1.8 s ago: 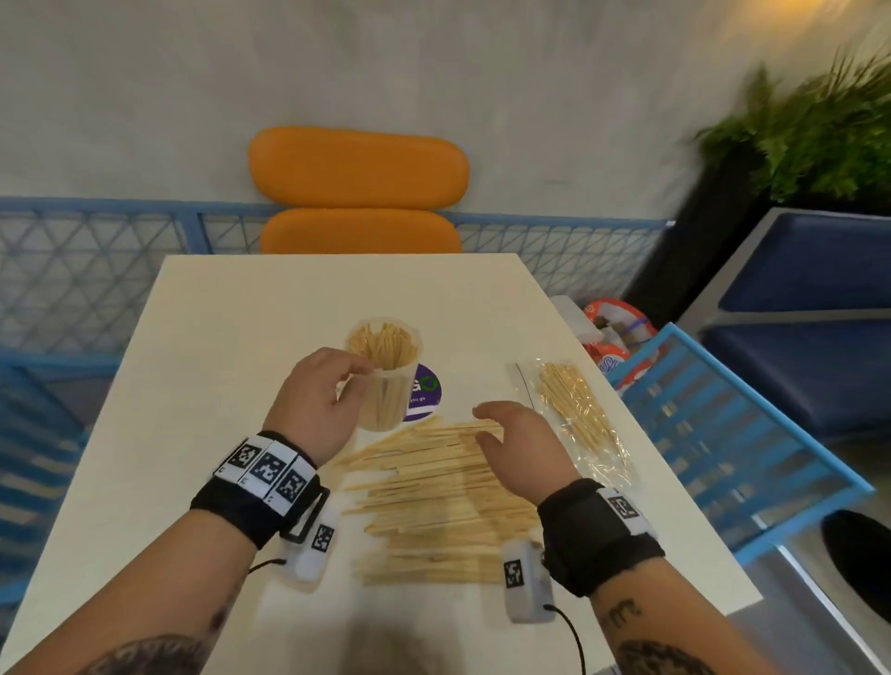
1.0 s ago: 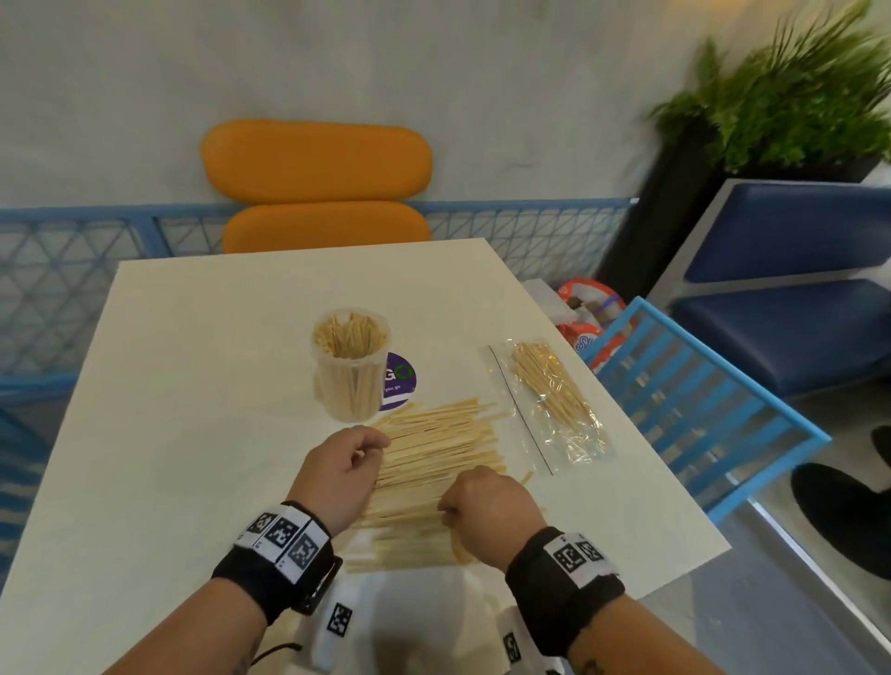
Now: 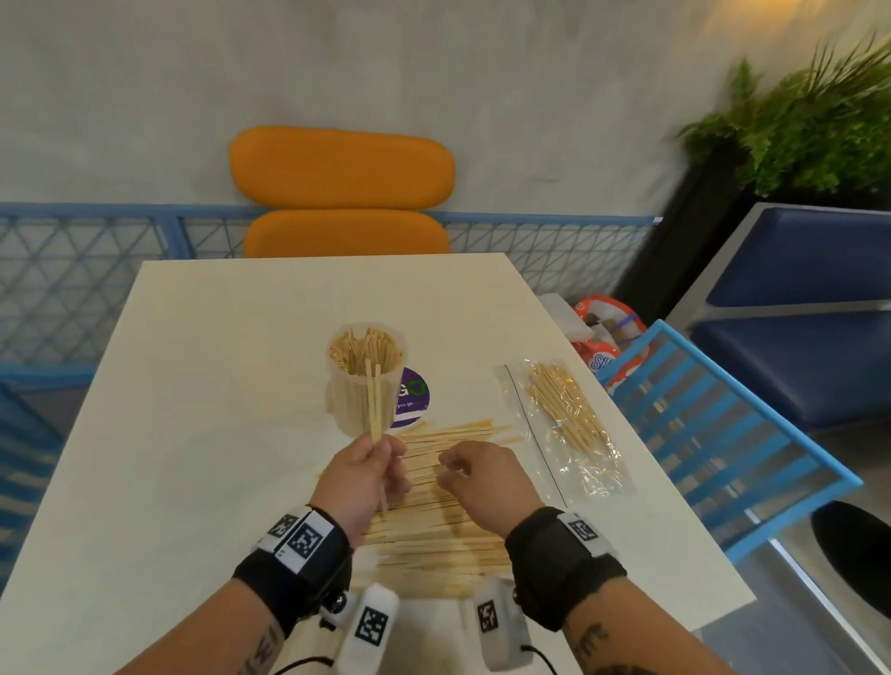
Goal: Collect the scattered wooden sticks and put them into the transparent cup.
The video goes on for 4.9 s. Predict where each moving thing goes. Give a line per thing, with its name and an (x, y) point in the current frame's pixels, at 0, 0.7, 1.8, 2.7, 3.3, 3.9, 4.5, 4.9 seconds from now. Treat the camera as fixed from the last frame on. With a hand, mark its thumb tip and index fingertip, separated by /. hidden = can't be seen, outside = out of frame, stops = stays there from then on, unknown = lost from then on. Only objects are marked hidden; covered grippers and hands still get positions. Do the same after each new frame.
transparent plastic cup: (366, 379) (366, 379) (366, 379) (366, 379) (366, 379) (366, 379) (366, 379) (374, 360)
bunch of wooden sticks: (377, 434) (354, 443) (431, 442) (402, 426) (358, 329) (373, 346) hidden hidden
left hand: (382, 443)/(404, 454) (353, 448)/(372, 466) (431, 449)/(444, 469) (400, 392)/(418, 398) (352, 305)/(345, 254) (350, 324)/(366, 320) (362, 345)/(376, 353) (391, 393)/(339, 316)
right hand: (439, 470)/(438, 455) (462, 454)/(459, 468) (443, 375)/(463, 334) (431, 401)/(416, 385) (393, 368)/(386, 387) (405, 382)/(400, 340) (395, 388)/(402, 336) (379, 396)/(400, 333)

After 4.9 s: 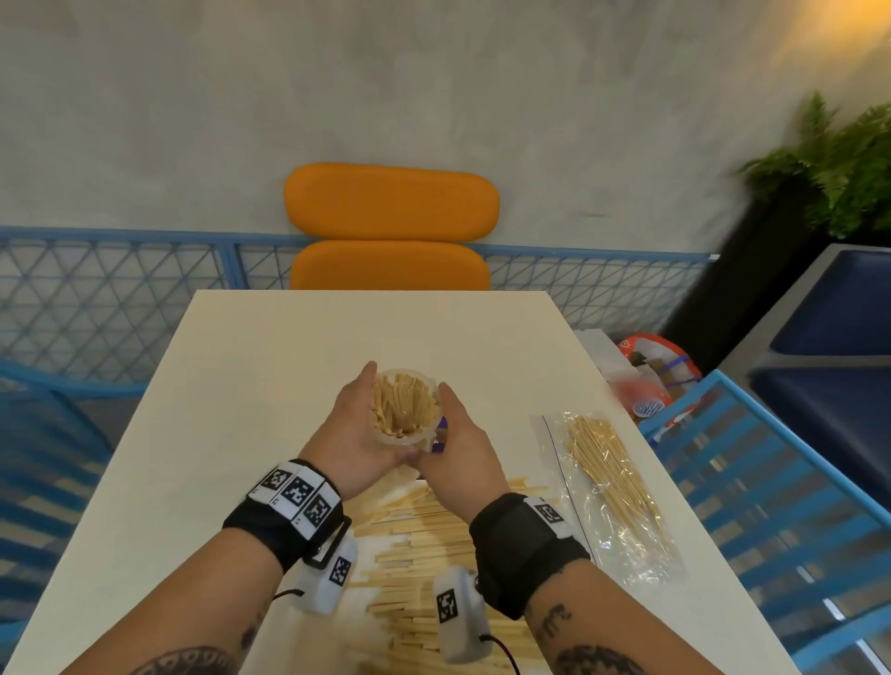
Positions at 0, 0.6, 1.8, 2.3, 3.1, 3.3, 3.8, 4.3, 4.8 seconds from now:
bunch of wooden sticks: hidden hidden hidden (449, 549) (366, 555) (370, 563) (451, 512) (486, 479) (457, 469)
left hand: (419, 450)/(372, 363) (418, 437)/(385, 363) (374, 509)/(380, 501) (443, 553)/(460, 570) (375, 511)/(384, 532) (381, 510)/(394, 529) (455, 497)/(479, 498) (490, 482)/(497, 510) (457, 434)/(473, 444)
right hand: (406, 452)/(433, 384) (431, 441)/(454, 384) (474, 583)/(468, 588) (461, 550)/(460, 542) (454, 651)/(461, 661) (471, 587)/(476, 601) (458, 506)/(453, 528) (507, 418)/(489, 413) (496, 461)/(472, 474)

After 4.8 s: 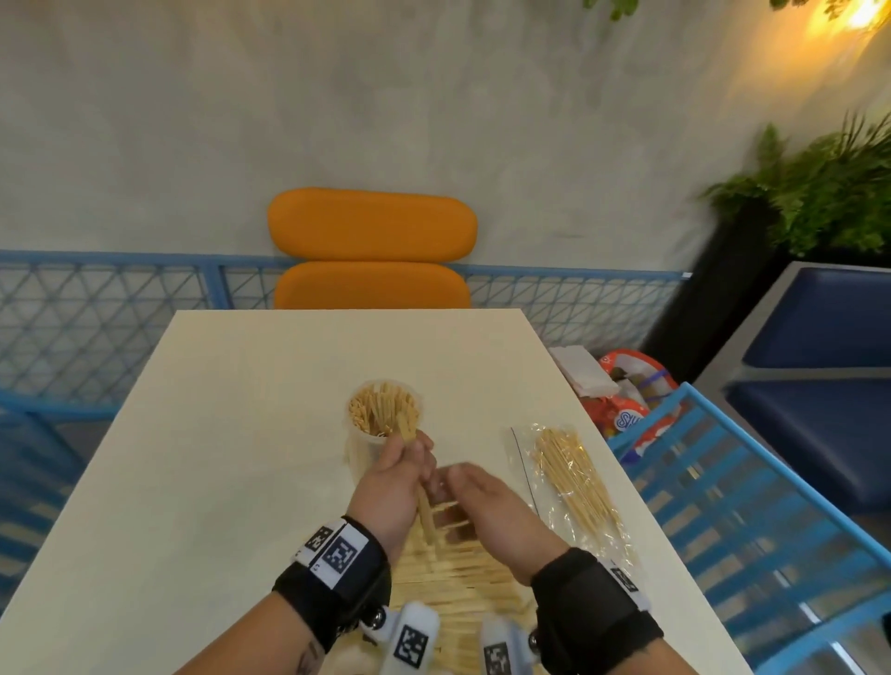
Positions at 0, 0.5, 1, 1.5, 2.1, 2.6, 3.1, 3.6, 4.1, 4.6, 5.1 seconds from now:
bunch of wooden sticks: (416, 476) (422, 471) (410, 445) (368, 401) hidden hidden hidden hidden hidden hidden hidden
bunch of wooden sticks: hidden hidden hidden hidden hidden hidden hidden (390, 581) (400, 576) (338, 562) (412, 526)
left hand: (417, 443)/(431, 452) (420, 444)/(423, 409) (406, 421)/(414, 404) (365, 354)/(379, 342) (377, 401)/(393, 407) (356, 402)/(372, 387) (332, 521)/(344, 515) (318, 534)/(328, 524) (389, 531)/(408, 550) (340, 523)/(362, 538) (408, 503)/(432, 500)
right hand: (452, 468)/(432, 481) (437, 506)/(427, 525) (429, 469)/(410, 476) (410, 461)/(421, 418) (405, 453)/(408, 401) (438, 458)/(429, 410) (415, 616)/(418, 581) (422, 575)/(424, 580) (415, 582)/(422, 573) (438, 588)/(425, 586) (420, 530)/(421, 552)

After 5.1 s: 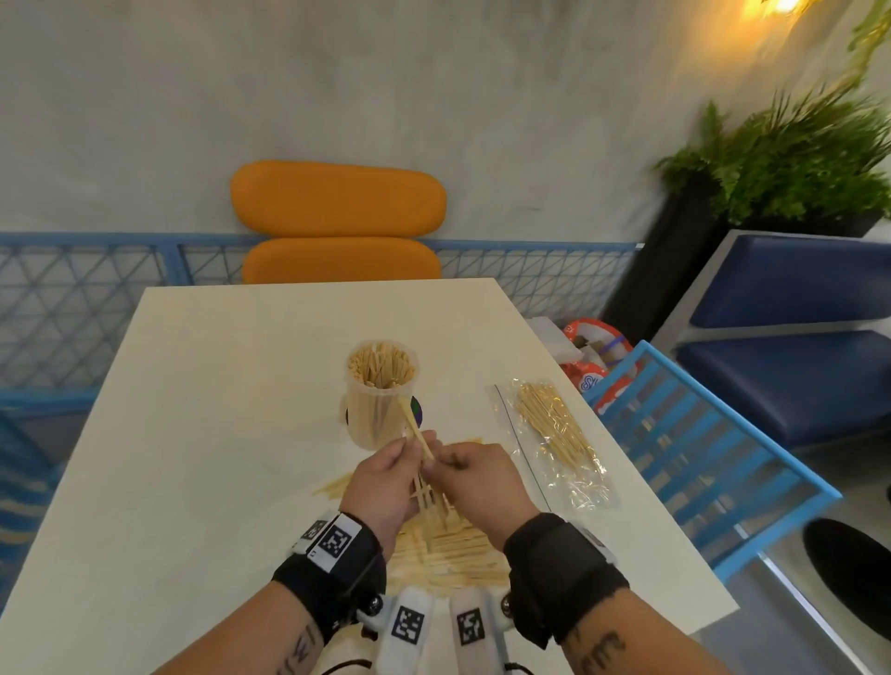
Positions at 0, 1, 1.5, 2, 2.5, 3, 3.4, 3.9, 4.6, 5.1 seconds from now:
bunch of wooden sticks: (420, 462) (425, 442) (403, 401) (405, 392) (367, 305) (382, 344) hidden hidden hidden hidden
left hand: (415, 443)/(437, 439) (430, 406)/(448, 412) (396, 381)/(384, 332) (402, 371)/(409, 337) (353, 278)/(363, 241) (378, 322)/(389, 297) (369, 358)/(387, 355) (366, 374)/(382, 350) (346, 389)/(364, 366) (359, 484)/(375, 481)
right hand: (428, 464)/(432, 482) (469, 390)/(450, 386) (422, 436)/(412, 457) (414, 425)/(408, 447) (438, 372)/(424, 364) (424, 385)/(417, 367) (420, 382)/(410, 364) (399, 403)/(365, 382) (457, 413)/(436, 382) (445, 594)/(444, 554)

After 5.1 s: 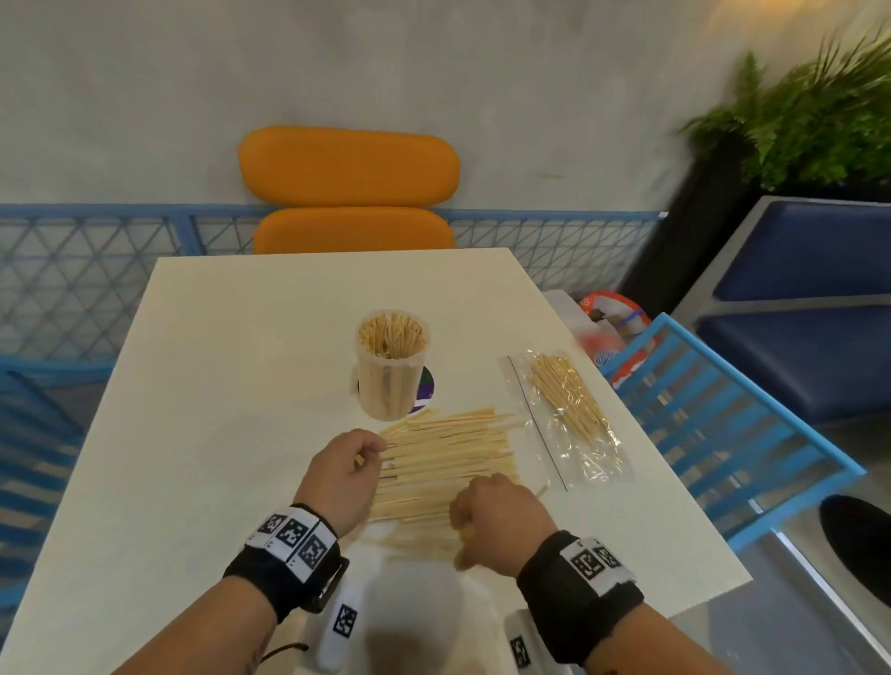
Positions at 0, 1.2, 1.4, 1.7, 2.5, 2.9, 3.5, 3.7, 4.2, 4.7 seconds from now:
bunch of wooden sticks: hidden (417, 460) (403, 467) (394, 471) (435, 455) (437, 435) (446, 443) (449, 446) (433, 398) (430, 372)
left hand: (371, 451)/(386, 449) (421, 431)/(440, 444) (408, 439)/(425, 452) (401, 445)/(417, 457) (436, 430)/(459, 434) (437, 416)/(455, 424) (458, 420)/(462, 444) (467, 420)/(470, 443) (433, 346)/(446, 359) (426, 345)/(445, 349)
right hand: (455, 559)/(454, 521) (471, 481)/(471, 467) (501, 561)/(494, 525) (490, 531)/(480, 533) (457, 447)/(462, 437) (451, 427)/(445, 423) (464, 363)/(448, 350) (482, 343)/(476, 327) (480, 377)/(453, 383) (443, 424)/(436, 435)

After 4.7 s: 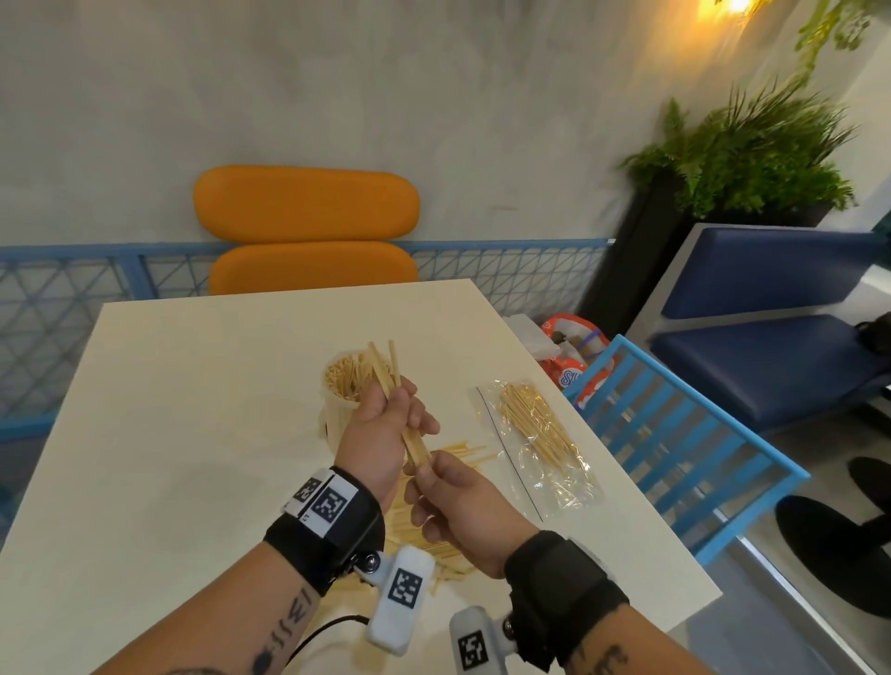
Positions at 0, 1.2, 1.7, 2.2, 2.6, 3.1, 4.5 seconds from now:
bunch of wooden sticks: (401, 415) (406, 422) (337, 325) (359, 375) hidden hidden hidden
left hand: (395, 387)/(414, 391) (406, 406)/(421, 376) (325, 293)/(330, 269) (337, 375)/(358, 377) (360, 376)/(369, 392) (325, 406)/(342, 399) (323, 481)/(344, 475)
right hand: (416, 467)/(409, 478) (420, 448)/(399, 457) (411, 378)/(395, 350) (382, 400)/(379, 362) (408, 397)/(411, 359) (410, 548)/(417, 525) (417, 507)/(412, 493)

